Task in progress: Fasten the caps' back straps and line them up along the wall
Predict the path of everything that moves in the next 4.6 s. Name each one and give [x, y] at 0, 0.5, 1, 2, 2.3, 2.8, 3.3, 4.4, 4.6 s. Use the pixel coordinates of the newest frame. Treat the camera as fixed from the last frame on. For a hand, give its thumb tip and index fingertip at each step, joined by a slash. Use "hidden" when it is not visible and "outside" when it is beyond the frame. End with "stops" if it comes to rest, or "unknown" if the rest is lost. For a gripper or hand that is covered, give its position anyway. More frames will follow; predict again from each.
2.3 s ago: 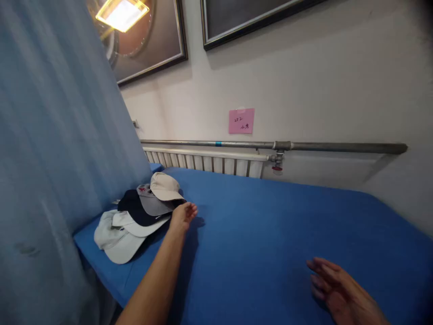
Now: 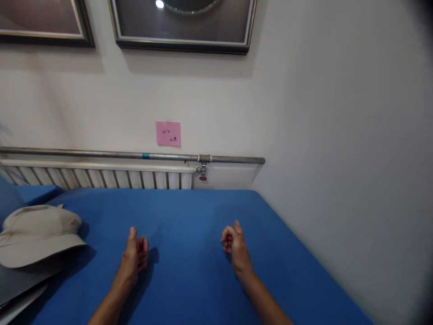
beige baseball cap: [41, 233] [41, 233] [41, 233] [41, 233] [41, 231] [113, 199] hidden [188, 272] [187, 272]
left hand: [136, 225]/[143, 250] [137, 225]/[143, 249] [136, 227]/[144, 249] [117, 231]/[119, 237] [68, 241]/[74, 245] [101, 238]/[97, 236] unknown
right hand: [235, 219]/[225, 240] [231, 219]/[223, 241] [233, 219]/[225, 240] [203, 242]/[202, 243] [203, 243]/[201, 244] [205, 241]/[204, 244] [203, 245]/[201, 243] [210, 245]/[207, 240] [209, 246]/[207, 240]

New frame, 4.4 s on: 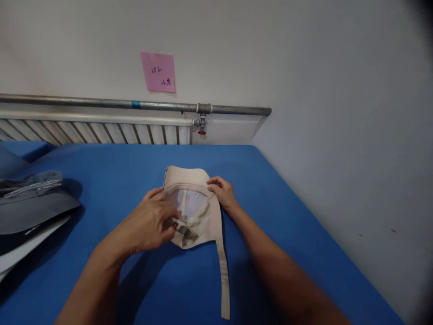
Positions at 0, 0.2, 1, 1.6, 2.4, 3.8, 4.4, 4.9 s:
beige baseball cap: [191, 206] [190, 206] [183, 220] [159, 223] [162, 215] [167, 215] stops
left hand: [176, 225]/[178, 227] [179, 228]/[174, 232] [166, 215]/[168, 212] [157, 216]/[160, 212] [148, 201]/[148, 201] [151, 199]/[155, 199] [151, 206]/[155, 201] [155, 208]/[158, 202]
right hand: [210, 188]/[207, 184] [209, 188]/[207, 184] [243, 261]/[228, 255] [179, 238]/[180, 254] [162, 200]/[162, 206] [165, 204]/[164, 210] stops

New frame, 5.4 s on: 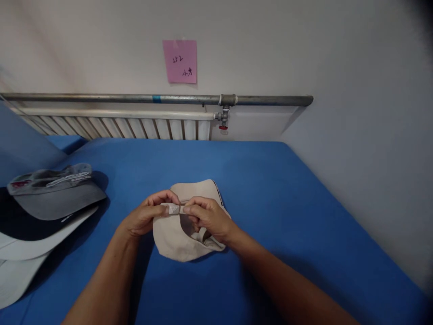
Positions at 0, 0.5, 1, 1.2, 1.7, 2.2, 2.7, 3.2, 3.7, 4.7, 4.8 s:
left hand: [173, 212]/[176, 205] [175, 220]/[178, 204] [178, 212]/[178, 207] [179, 211]/[179, 207] [178, 210]/[178, 206] [179, 207]/[177, 203] [182, 210]/[180, 210] [181, 208]/[179, 207] [178, 212]/[176, 207] [174, 215]/[172, 210] [174, 217]/[173, 211]
right hand: [184, 209]/[188, 215] [185, 209]/[188, 214] [185, 212]/[189, 217] [185, 211]/[188, 216] [185, 211]/[187, 215] [185, 209]/[187, 216] [188, 215]/[191, 221] [191, 217]/[190, 213] [188, 220]/[186, 210] [189, 225]/[184, 212] [188, 226]/[185, 212]

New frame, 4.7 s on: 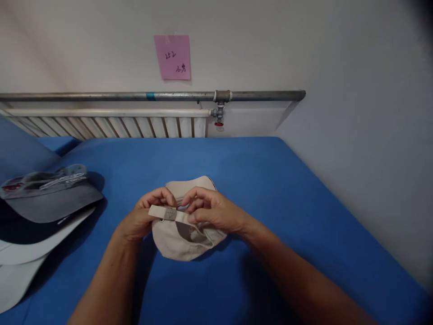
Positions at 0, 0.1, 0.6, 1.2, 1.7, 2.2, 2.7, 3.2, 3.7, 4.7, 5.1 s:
left hand: [172, 211]/[170, 206] [172, 213]/[171, 208] [174, 214]/[171, 208] [172, 211]/[170, 208] [176, 213]/[171, 208] [157, 191]/[171, 207] [176, 221]/[174, 208] [177, 216]/[180, 207] [172, 222]/[171, 219] [177, 236]/[176, 231] [182, 224]/[187, 221]
right hand: [187, 221]/[182, 208] [186, 221]/[183, 208] [183, 218]/[184, 210] [181, 219]/[183, 214] [176, 221]/[178, 213] [178, 223]/[174, 217] [177, 222]/[185, 220] [179, 219]/[190, 225] [194, 211]/[202, 214] [182, 223]/[187, 219] [184, 212]/[188, 206]

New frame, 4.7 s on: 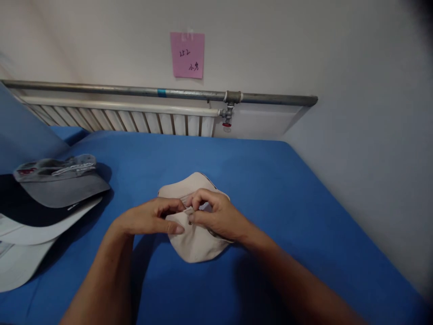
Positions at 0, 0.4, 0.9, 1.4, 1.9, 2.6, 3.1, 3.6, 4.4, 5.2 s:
left hand: [185, 229]/[183, 225] [189, 219]/[194, 217] [189, 205]/[193, 196] [189, 207]/[190, 197] [188, 204]/[189, 195] [188, 206]/[188, 194] [188, 205]/[187, 194] [191, 203]/[188, 196] [192, 211]/[188, 197] [190, 209]/[186, 196]
right hand: [190, 217]/[196, 214] [193, 207]/[196, 201] [197, 204]/[198, 202] [198, 212]/[196, 212] [195, 208]/[195, 215] [196, 209]/[196, 206] [195, 209]/[197, 208] [200, 207]/[203, 210] [199, 204]/[202, 209] [195, 206]/[197, 208]

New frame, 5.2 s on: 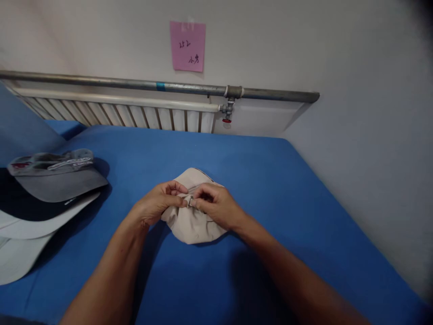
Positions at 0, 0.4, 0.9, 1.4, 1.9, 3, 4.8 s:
beige baseball cap: [194, 209] [194, 207] [193, 208] [197, 210] [194, 212] [197, 210] [172, 238]
left hand: [189, 204]/[185, 191] [193, 203]/[185, 193] [187, 200]/[184, 191] [188, 205]/[187, 197] [189, 206]/[188, 197] [182, 204]/[184, 202] [115, 145]/[131, 170]
right hand: [194, 201]/[195, 203] [193, 200]/[197, 199] [202, 200]/[195, 199] [197, 200]/[194, 200] [195, 203]/[199, 208] [200, 197]/[198, 195] [264, 227]/[226, 217]

